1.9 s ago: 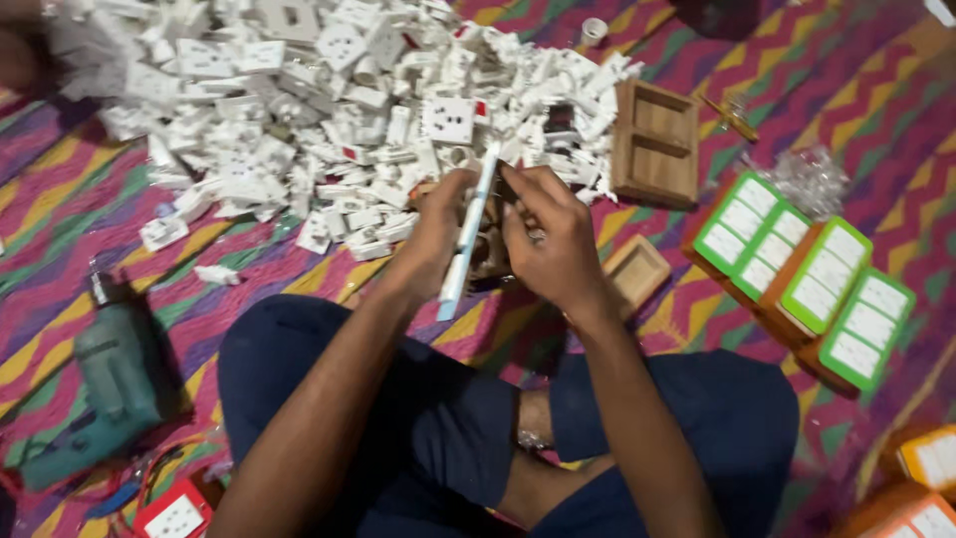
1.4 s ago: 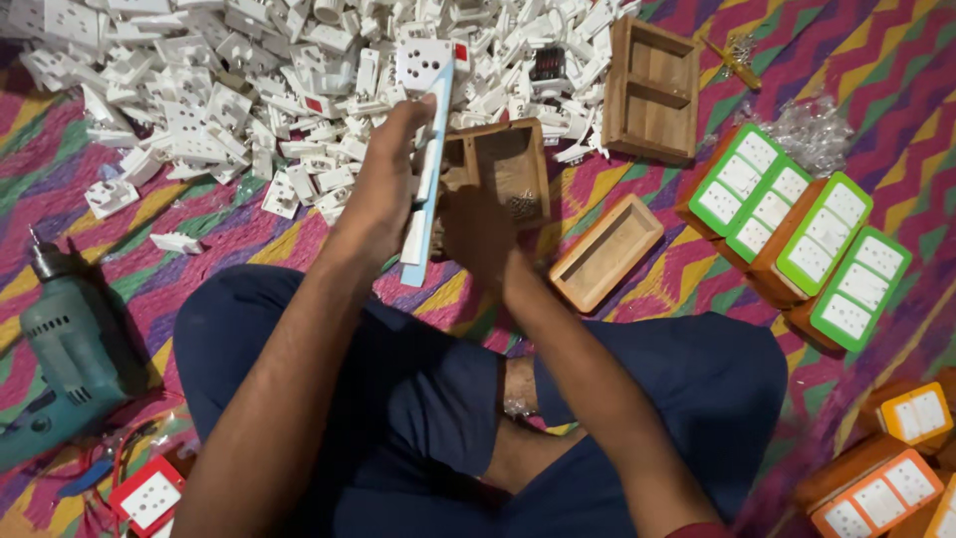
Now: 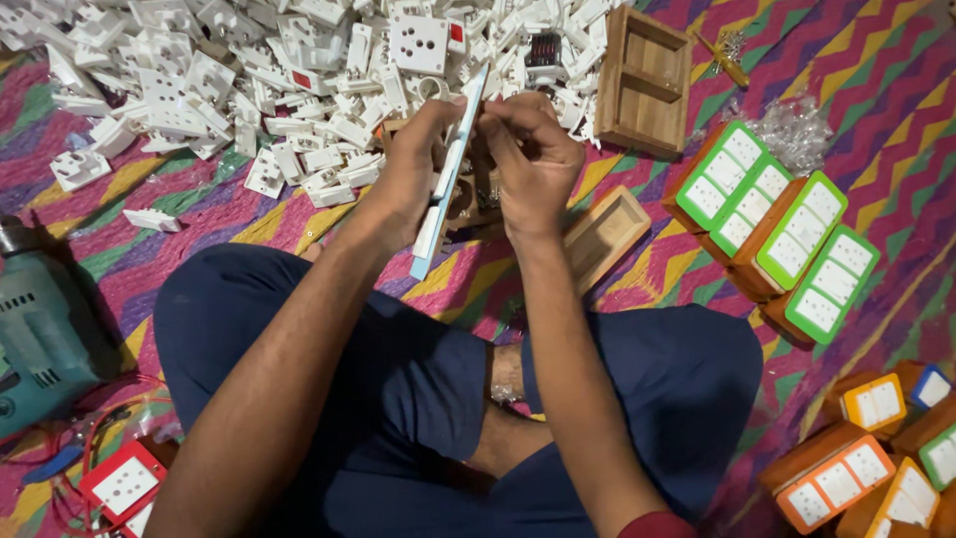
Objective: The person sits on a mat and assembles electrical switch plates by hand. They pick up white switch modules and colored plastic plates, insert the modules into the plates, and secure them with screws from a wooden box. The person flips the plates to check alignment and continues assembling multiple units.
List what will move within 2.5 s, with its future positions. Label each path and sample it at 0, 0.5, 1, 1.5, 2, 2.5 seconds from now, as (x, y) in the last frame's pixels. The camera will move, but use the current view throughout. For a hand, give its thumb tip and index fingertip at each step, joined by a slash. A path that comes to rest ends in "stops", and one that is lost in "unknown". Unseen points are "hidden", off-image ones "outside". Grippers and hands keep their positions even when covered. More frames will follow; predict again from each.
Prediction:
right hand: (484, 122)/(488, 109) (495, 128)/(494, 114) (505, 137)/(505, 130) (502, 129)/(505, 118) (492, 130)/(493, 117) (494, 126)/(494, 113)

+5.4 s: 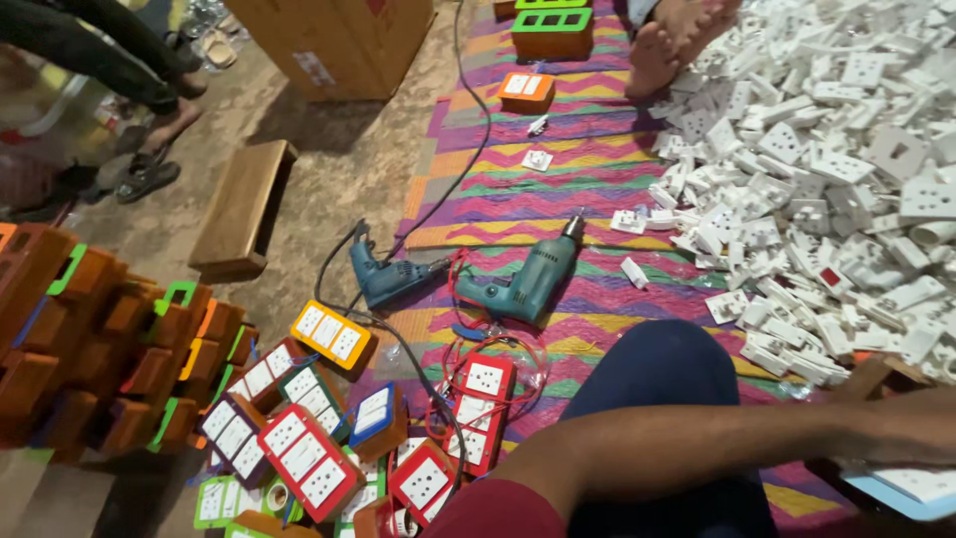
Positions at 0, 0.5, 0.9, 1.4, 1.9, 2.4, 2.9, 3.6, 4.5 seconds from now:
light blue switch plate with white modules: (904, 490) hidden hidden hidden hidden hidden (945, 471) outside outside
right hand: (869, 414)/(875, 404) (843, 366)/(852, 356) (844, 377)/(854, 367) (846, 378)/(858, 367) (847, 375)/(861, 364) (849, 373)/(865, 361) (933, 404)/outside outside outside

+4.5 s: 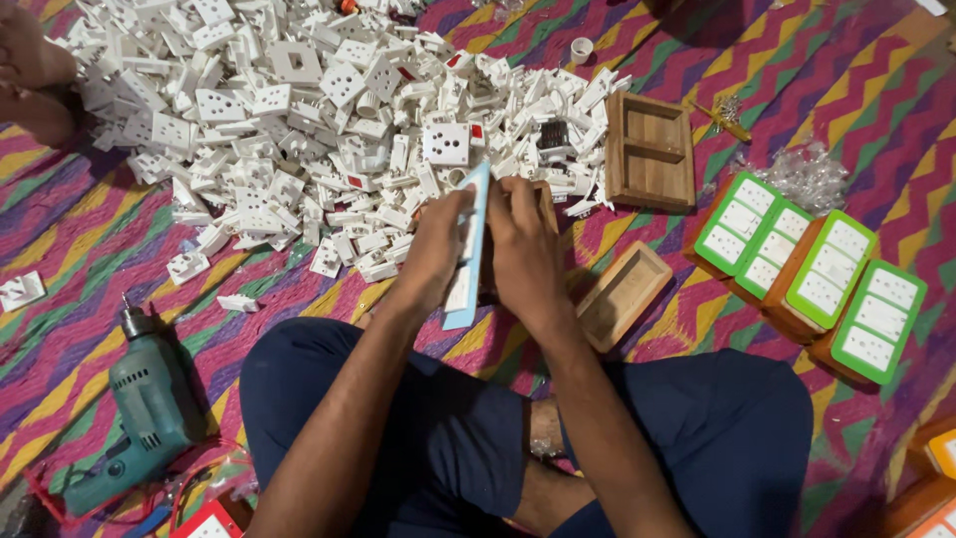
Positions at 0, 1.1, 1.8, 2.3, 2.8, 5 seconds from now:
light blue switch plate with white modules: (468, 247) (453, 245) (543, 330) (542, 306) (579, 288) (815, 234)
left hand: (465, 184)/(486, 210) (460, 195)/(481, 224) (542, 274)/(556, 297) (545, 268)/(536, 276) (594, 264)/(569, 262) (746, 221)/(735, 208)
right hand: (498, 221)/(484, 173) (491, 233)/(479, 207) (565, 346)/(586, 280) (578, 316)/(576, 282) (634, 278)/(645, 217) (945, 266)/(933, 276)

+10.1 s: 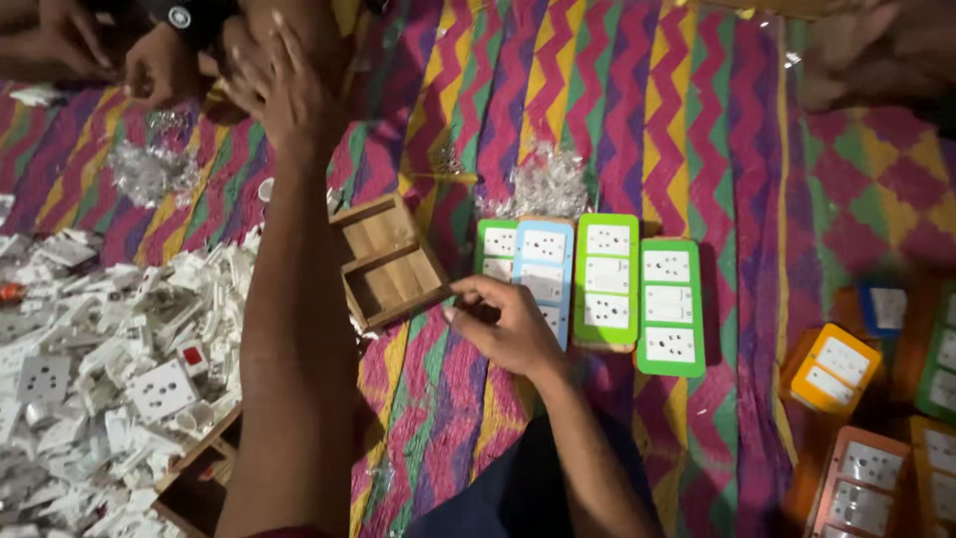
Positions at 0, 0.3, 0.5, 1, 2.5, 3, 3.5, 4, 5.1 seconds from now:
left hand: (360, 66)/(273, 6) (255, 127)/(182, 37) (147, 204)/(43, 108) (88, 333)/outside (77, 332)/(45, 361) (66, 312)/(55, 339) (364, 73)/(265, 8) (336, 61)/(278, 9) outside
right hand: (449, 316)/(451, 292) (452, 314)/(451, 294) (453, 316)/(451, 297) (458, 320)/(456, 302) (461, 317)/(459, 298) (450, 323)/(448, 305) (446, 318)/(448, 299) (438, 322)/(440, 302) (468, 303)/(463, 286)

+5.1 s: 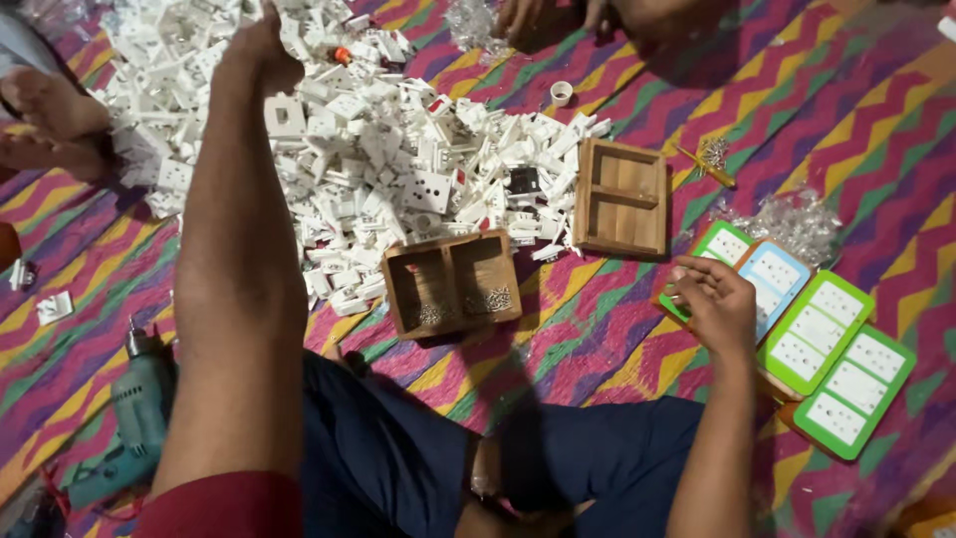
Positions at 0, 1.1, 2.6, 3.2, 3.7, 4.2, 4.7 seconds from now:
left hand: (286, 72)/(272, 6) (464, 328)/(474, 321) (438, 322)/(440, 306) (426, 326)/(435, 317) (437, 320)/(437, 310) (437, 318)/(438, 304) (426, 278)/(418, 263)
right hand: (679, 276)/(679, 261) (656, 280)/(658, 268) (480, 318)/(477, 297) (480, 304)/(482, 299) (479, 295)/(474, 290) (461, 282)/(463, 279) (508, 261)/(500, 249)

